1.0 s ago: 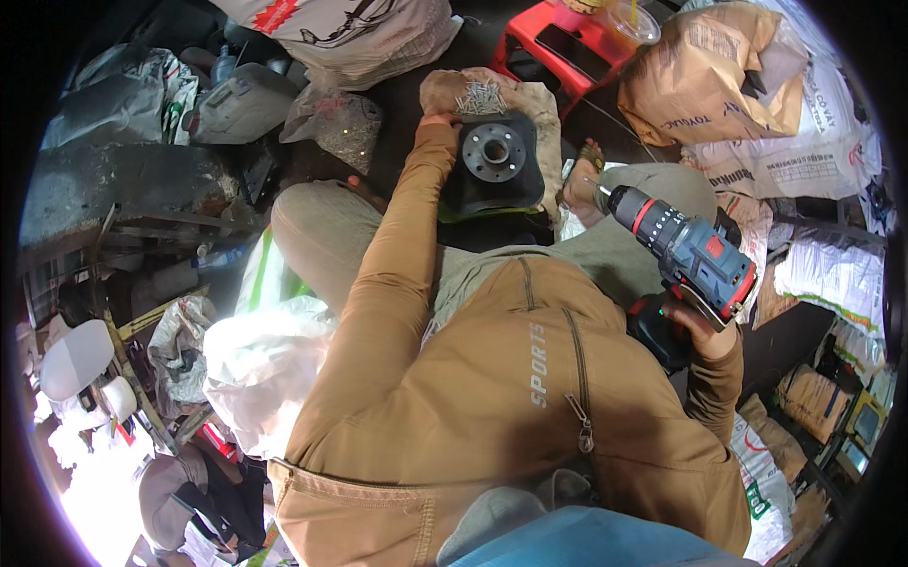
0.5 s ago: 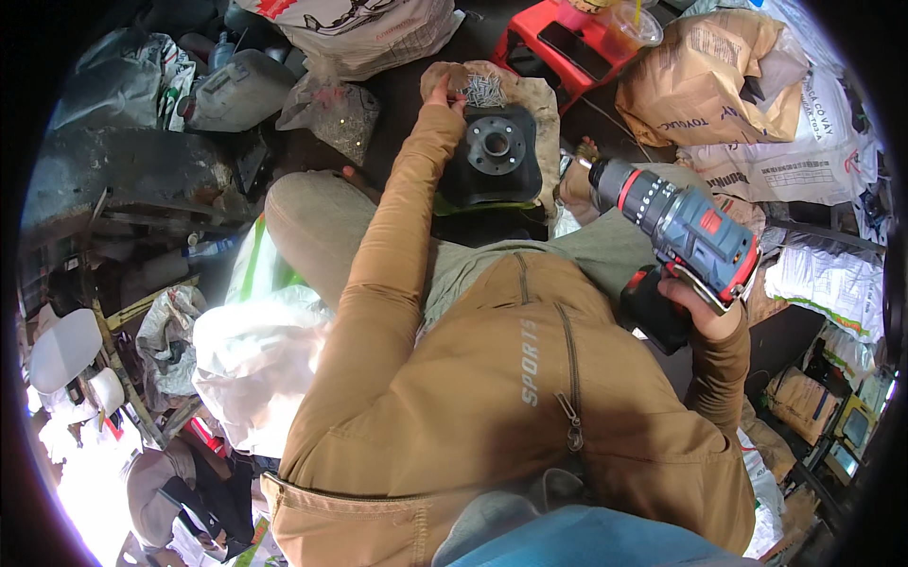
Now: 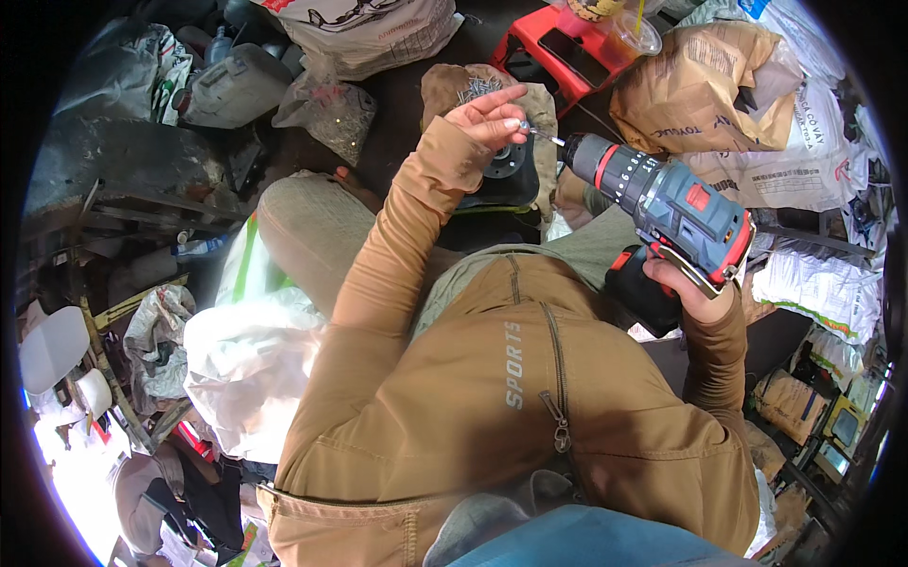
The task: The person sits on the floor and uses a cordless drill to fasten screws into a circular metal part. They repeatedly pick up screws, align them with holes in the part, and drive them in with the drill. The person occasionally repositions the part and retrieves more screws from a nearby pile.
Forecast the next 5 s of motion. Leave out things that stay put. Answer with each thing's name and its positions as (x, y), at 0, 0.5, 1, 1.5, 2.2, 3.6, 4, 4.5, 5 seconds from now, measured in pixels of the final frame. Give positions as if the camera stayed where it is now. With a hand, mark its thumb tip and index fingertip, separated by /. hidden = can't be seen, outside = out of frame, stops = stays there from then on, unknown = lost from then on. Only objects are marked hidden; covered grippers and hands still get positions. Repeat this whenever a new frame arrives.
blue and red cordless drill: (678, 210) (676, 207) (662, 172) (565, 152) (554, 153) (603, 273) (599, 264) stops
black plastic horn with round metal flange: (504, 163) (504, 163) (504, 163) (499, 152) (504, 150) (505, 168) (514, 132) (674, 194) (646, 218)
left hand: (513, 120)/(523, 91) (521, 123)/(531, 95) (462, 105)/(443, 72) (505, 179)/(491, 122) (509, 173)/(498, 127) (497, 184)/(501, 142) (525, 151)/(531, 112) (530, 176)/(573, 115) (332, 203)/(317, 155)
right hand: (653, 266)/(656, 244) (647, 265)/(649, 236) (656, 239)/(650, 211) (595, 197)/(579, 164) (586, 176)/(566, 165) (612, 304)/(603, 278) (660, 250)/(664, 211) (692, 235)/(685, 225) (689, 259)/(692, 250)

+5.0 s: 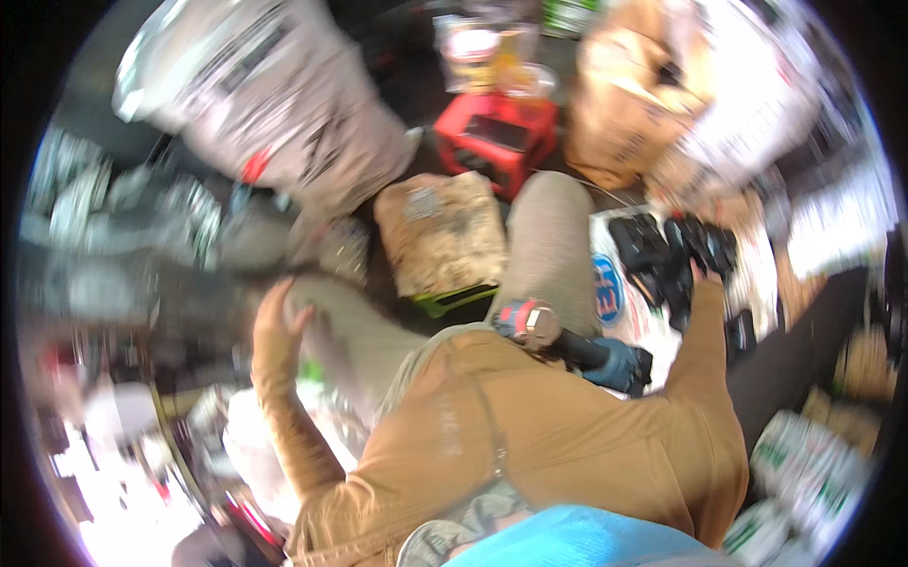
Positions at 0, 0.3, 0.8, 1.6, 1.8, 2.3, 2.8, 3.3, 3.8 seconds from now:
black plastic horn: hidden hidden hidden outside outside (311, 18) (404, 170) (447, 248) (456, 248)
large white printed sack: (270, 99) (270, 99) (201, 109) (241, 94) stops
left hand: (307, 313)/(289, 283) (243, 391)/(232, 384) (324, 166)/(319, 158) (419, 194)/(416, 174) (420, 195)/(417, 175) (345, 182)/(339, 171) (311, 186)/(306, 181) (320, 184)/(315, 178) (336, 197)/(328, 187)
right hand: (701, 272)/(702, 262) (662, 187)/(663, 175) outside outside unknown

